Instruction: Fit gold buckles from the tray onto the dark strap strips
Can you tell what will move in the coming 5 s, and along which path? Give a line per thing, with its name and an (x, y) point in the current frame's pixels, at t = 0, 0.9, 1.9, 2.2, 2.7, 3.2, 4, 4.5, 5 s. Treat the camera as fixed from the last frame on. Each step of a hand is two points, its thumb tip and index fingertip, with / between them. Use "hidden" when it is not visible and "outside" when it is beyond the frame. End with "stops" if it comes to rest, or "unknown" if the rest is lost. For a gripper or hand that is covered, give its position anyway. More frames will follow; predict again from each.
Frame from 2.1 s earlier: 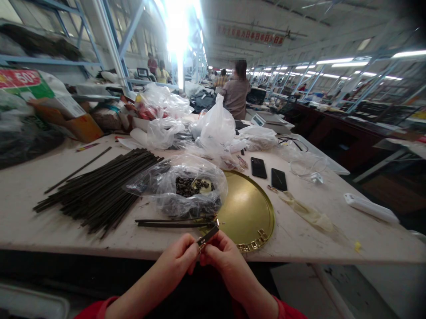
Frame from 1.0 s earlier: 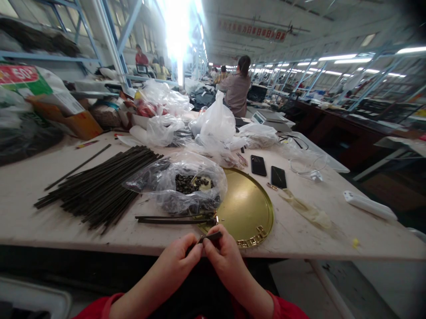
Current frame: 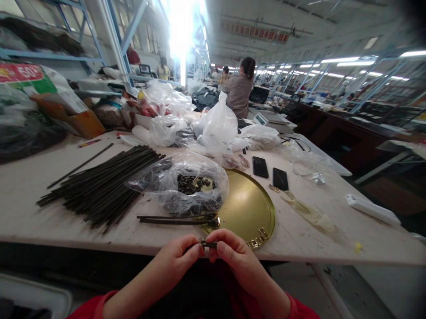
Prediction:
dark strap strip: (205, 245) (202, 247) (204, 243) (201, 240) (202, 235) (190, 215) (195, 206) (198, 215) (196, 221)
gold buckle: (203, 244) (204, 246) (205, 241) (202, 242) (204, 234) hidden hidden hidden hidden
small dark keeper loop: hidden hidden hidden hidden hidden (201, 182) (198, 203) (201, 213) (197, 220)
left hand: (205, 247)/(204, 259) (206, 250)/(203, 264) (202, 244)/(206, 257) (202, 241)/(204, 253) (200, 245)/(209, 223) (191, 211)/(193, 219) (197, 208)/(199, 213) (199, 217)/(201, 222) (193, 227)/(202, 215)
right hand: (219, 243)/(208, 243) (209, 251)/(209, 255) (211, 245)/(209, 248) (209, 251)/(203, 237) (207, 234)/(208, 226) (204, 185)/(201, 186) (199, 199)/(200, 199) (203, 216)/(205, 217) (199, 222)/(197, 220)

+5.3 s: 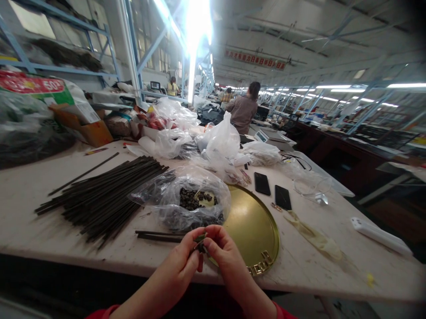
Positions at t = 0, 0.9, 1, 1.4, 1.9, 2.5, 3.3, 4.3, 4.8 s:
dark strap strip: (199, 243) (196, 262) (197, 266) (201, 288) (203, 280) (199, 266) (198, 276) (188, 227) (177, 227)
gold buckle: (200, 246) (214, 250) (214, 255) (215, 280) (219, 277) (213, 263) (212, 273) hidden hidden
small dark keeper loop: (202, 239) (200, 262) (201, 265) (202, 289) (207, 280) (205, 266) (203, 276) hidden hidden
left hand: (198, 251)/(205, 231) (202, 269)/(203, 247) (206, 276)/(206, 252) (209, 295)/(207, 268) (215, 287)/(208, 303) (206, 273)/(201, 287) (205, 281)/(201, 297) (185, 231)/(188, 235) (138, 182)/(137, 182)
right hand: (206, 240)/(203, 237) (203, 252)/(205, 250) (204, 258)/(205, 258) (206, 285)/(205, 281) (212, 283)/(207, 271) (222, 258)/(211, 262) (217, 266)/(214, 271) (214, 230)/(209, 231) (218, 225)/(215, 221)

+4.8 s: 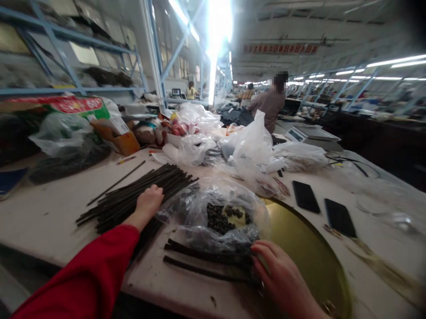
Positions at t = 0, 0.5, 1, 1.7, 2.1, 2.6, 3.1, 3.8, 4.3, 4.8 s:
dark strap strip: hidden (160, 182) (234, 285) (214, 267) (236, 290) outside outside (267, 312) outside outside
small dark keeper loop: hidden hidden hidden (238, 215) (259, 266) outside outside (270, 309) hidden hidden
gold buckle: hidden hidden hidden hidden hidden hidden hidden (308, 304) outside (256, 312)
left hand: (163, 194)/(163, 195) (158, 195)/(155, 190) (234, 297)/(234, 301) (224, 262)/(226, 263) (242, 299)/(242, 302) outside outside outside outside outside
right hand: (261, 260)/(255, 253) (286, 290)/(278, 281) (249, 252)/(242, 255) (241, 221)/(239, 221) (265, 271)/(258, 261) outside outside (314, 304)/(313, 305) outside/(255, 307) outside/(250, 291)

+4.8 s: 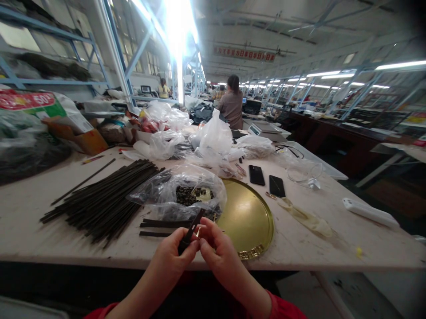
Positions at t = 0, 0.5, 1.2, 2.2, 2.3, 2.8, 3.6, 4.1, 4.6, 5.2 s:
dark strap strip: (187, 237) (187, 236) (187, 232) (187, 230) (187, 230) (187, 231) (189, 234) (198, 237) stops
gold buckle: (198, 232) (198, 232) (198, 227) (196, 224) (196, 224) (197, 227) (204, 226) (193, 243) stops
left hand: (199, 241)/(197, 246) (198, 239)/(196, 245) (198, 234)/(197, 239) (196, 229)/(192, 242) (196, 229)/(192, 241) (196, 230)/(195, 241) (188, 237)/(184, 251) (194, 245)/(193, 255) (196, 245)/(192, 255) (197, 246)/(190, 252)
right hand: (199, 241)/(195, 223) (202, 235)/(200, 229) (199, 229)/(199, 223) (197, 228)/(199, 228) (197, 229)/(198, 229) (199, 232)/(203, 235) (205, 223)/(209, 222) (195, 237)/(197, 243) (195, 240)/(194, 242) (193, 238)/(193, 244)

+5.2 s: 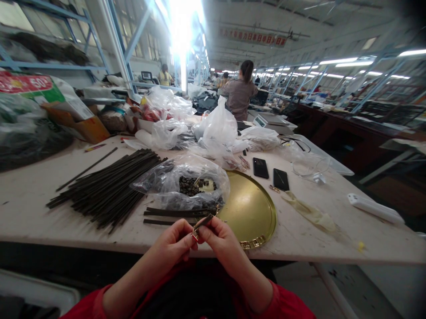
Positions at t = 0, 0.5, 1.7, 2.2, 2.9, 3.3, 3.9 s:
dark strap strip: (199, 225) (199, 225) (196, 238) (198, 246) (197, 235) (194, 232) (195, 239)
gold buckle: (195, 233) (196, 231) (195, 236) (198, 243) (198, 234) stops
left hand: (201, 235)/(194, 241) (200, 231)/(193, 239) (200, 234)/(192, 241) (203, 241)/(196, 248) (198, 234)/(198, 241) (196, 234)/(197, 238) (193, 241)/(195, 242)
right hand: (197, 228)/(197, 233) (199, 227)/(199, 230) (202, 237)/(196, 237) (199, 251)/(204, 249) (203, 241)/(199, 236) (202, 243)/(193, 233) (206, 239)/(198, 233)

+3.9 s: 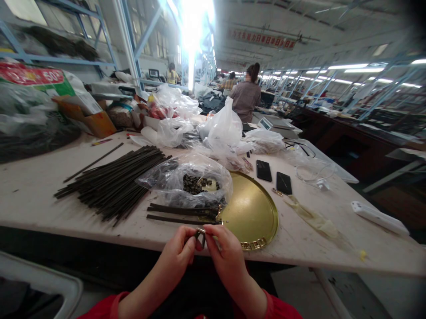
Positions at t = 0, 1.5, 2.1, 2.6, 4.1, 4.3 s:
dark strap strip: (198, 236) (198, 202) (207, 219) (204, 221) (203, 232) (201, 236)
gold buckle: (201, 234) hidden hidden hidden (206, 230) (206, 225)
small dark keeper loop: hidden (202, 200) (210, 216) (206, 221) (203, 231) (201, 234)
left hand: (197, 238)/(198, 239) (201, 203)/(199, 212) (208, 221)/(207, 229) (208, 226)/(204, 237) (204, 236)/(208, 216) (204, 233)/(204, 213)
right hand: (209, 237)/(202, 231) (204, 198)/(204, 196) (212, 218)/(213, 212) (210, 221)/(209, 222) (209, 224)/(201, 221) (205, 229)/(196, 227)

